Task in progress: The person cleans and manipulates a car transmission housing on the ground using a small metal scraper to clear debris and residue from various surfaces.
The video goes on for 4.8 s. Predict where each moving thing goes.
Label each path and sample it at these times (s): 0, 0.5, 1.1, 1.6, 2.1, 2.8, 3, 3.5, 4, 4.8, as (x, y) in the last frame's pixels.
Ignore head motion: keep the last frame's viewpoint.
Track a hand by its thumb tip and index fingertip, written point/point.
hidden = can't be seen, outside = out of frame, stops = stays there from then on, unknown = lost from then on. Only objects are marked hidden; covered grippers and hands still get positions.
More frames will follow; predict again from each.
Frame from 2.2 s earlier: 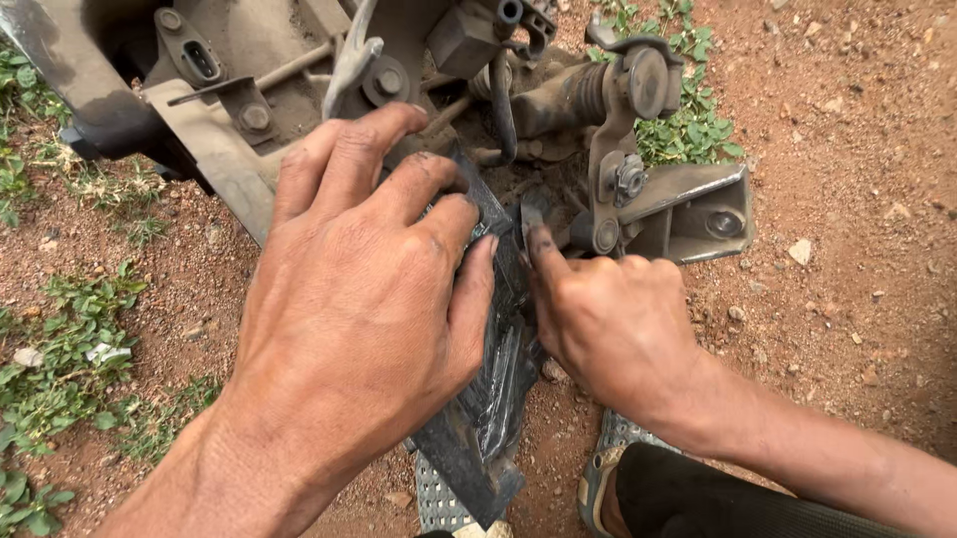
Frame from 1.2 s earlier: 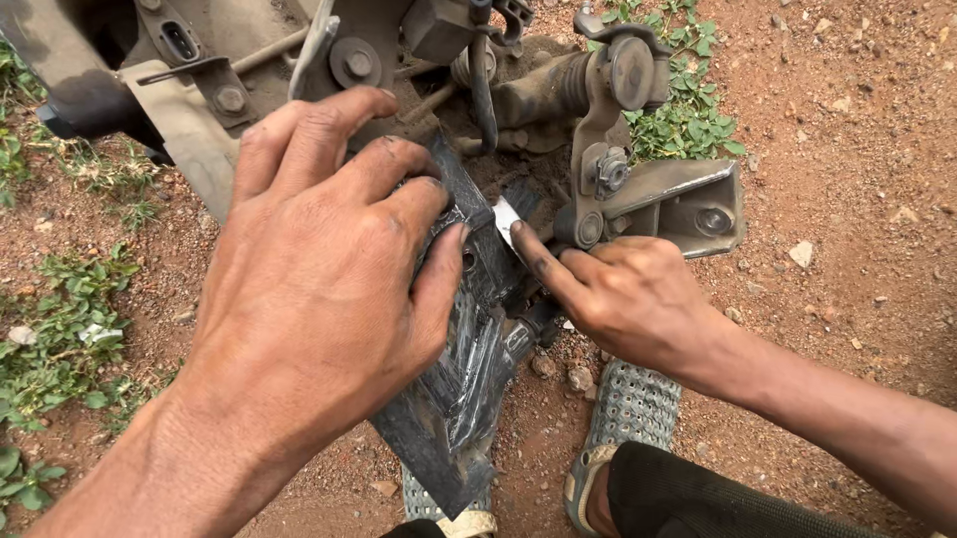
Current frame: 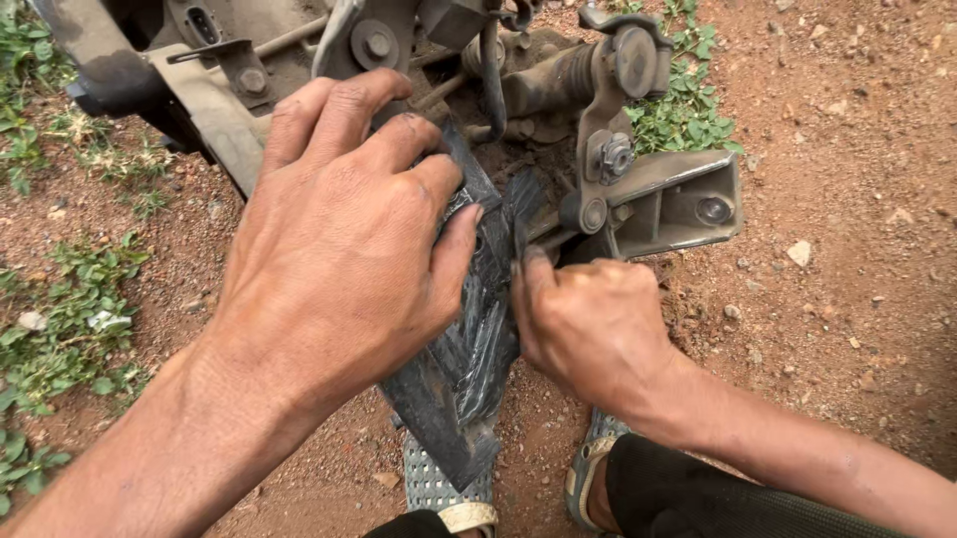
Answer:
small flat metal scraper: (520, 245) (531, 233) (542, 240) (563, 255) (553, 258) (687, 228) (757, 207) (630, 234) (587, 212) (586, 205)
metal gear shift lever with round weight: (604, 138) (604, 138) (604, 138) (604, 138) (604, 138) (626, 120) (647, 102) (584, 125) stops
left hand: (463, 219)/(433, 182) (462, 216)/(431, 179) (458, 218)/(427, 181) (458, 215)/(427, 177) (453, 216)/(423, 178) (641, 222)/(600, 42) (628, 209)/(614, 61) (525, 186)/(578, 23) (478, 202)/(515, 25) (500, 206)/(506, 24)
right hand: (525, 261)/(545, 259) (531, 262)/(553, 282) (574, 268)/(570, 247) (570, 270)/(569, 253) (555, 256)/(569, 271) (713, 248)/(689, 249) (783, 227)/(756, 226) (653, 248)/(647, 238) (597, 214)/(609, 248) (585, 218)/(601, 243)

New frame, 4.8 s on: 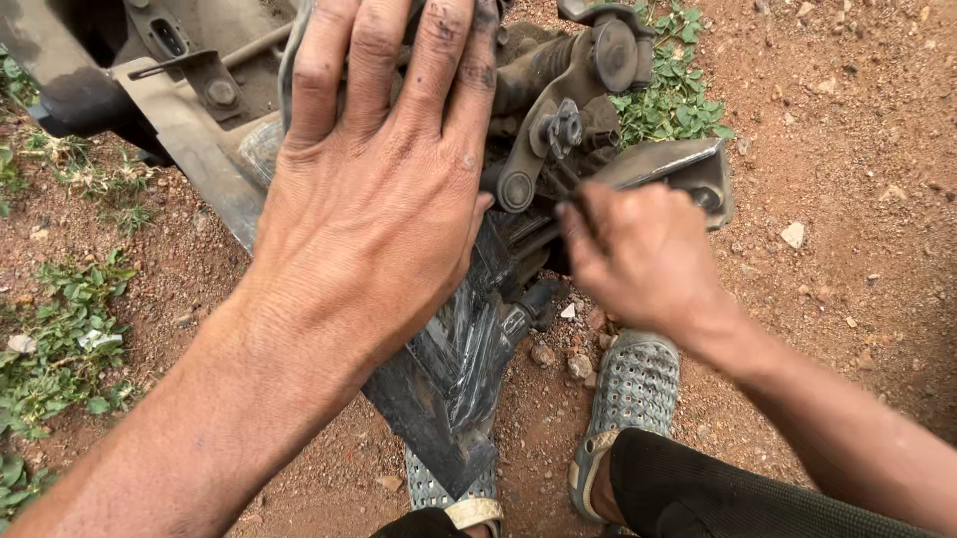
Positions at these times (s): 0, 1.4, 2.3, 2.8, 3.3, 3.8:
small flat metal scraper: (568, 191) hidden hidden (566, 156) (557, 150) (560, 177)
left hand: (475, 194)/(466, 2) (478, 206)/(448, 150) (464, 196)/(448, 145) (438, 207)/(438, 154) (433, 204)/(434, 166) (434, 200)/(435, 155)
right hand: (568, 205)/(586, 230) (591, 211)/(574, 192) (650, 191)/(593, 165) (600, 173)/(587, 156) (574, 166)/(584, 198) (581, 189)/(569, 203)

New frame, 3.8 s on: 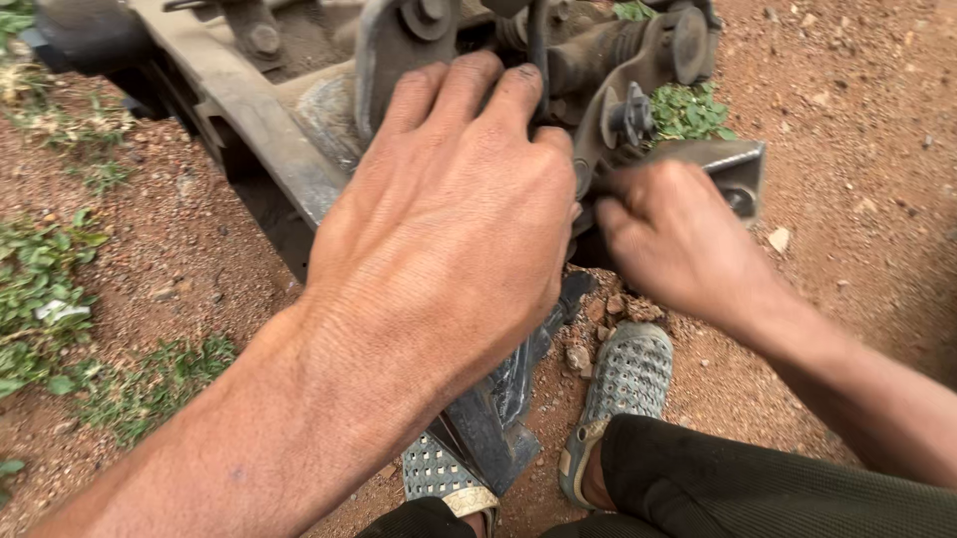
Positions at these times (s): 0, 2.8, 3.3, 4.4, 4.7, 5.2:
small flat metal scraper: (601, 185) hidden (704, 190) (684, 126) (666, 159) (667, 158)
left hand: (512, 198)/(514, 151) (626, 270)/(626, 246) (688, 127)/(657, 49) (695, 115)/(656, 37) (674, 120)/(638, 46) (655, 132)/(615, 59)
right hand: (624, 199)/(605, 212) (793, 305)/(795, 279) (730, 229)/(732, 197) (675, 178)/(672, 150) (695, 164)/(687, 147) (679, 193)/(681, 171)

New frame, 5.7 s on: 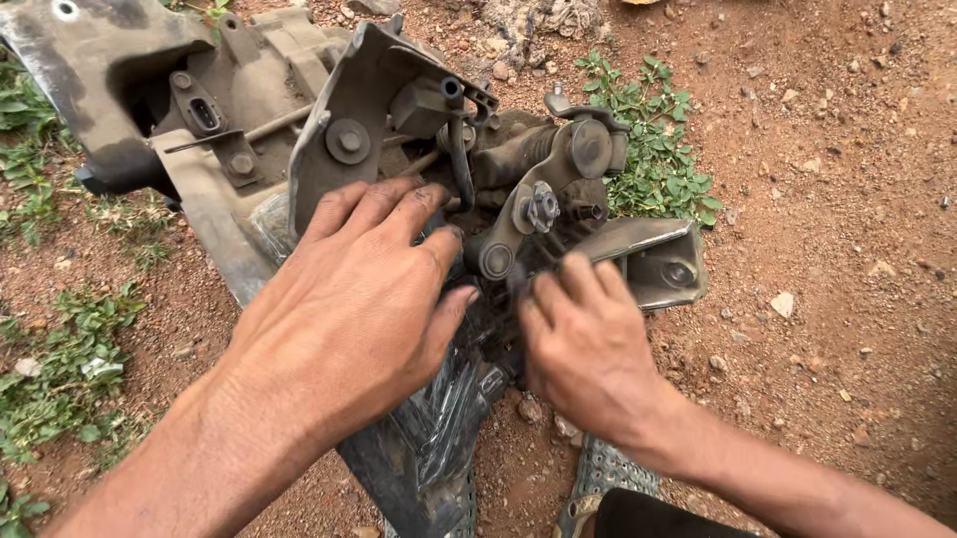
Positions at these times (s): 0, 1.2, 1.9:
small flat metal scraper: (526, 284) hidden (493, 294)
left hand: (458, 295)/(431, 235) (451, 286)/(427, 232) (447, 276)/(417, 233)
right hand: (549, 304)/(551, 291) (525, 264)/(526, 244) (541, 318)/(507, 278)

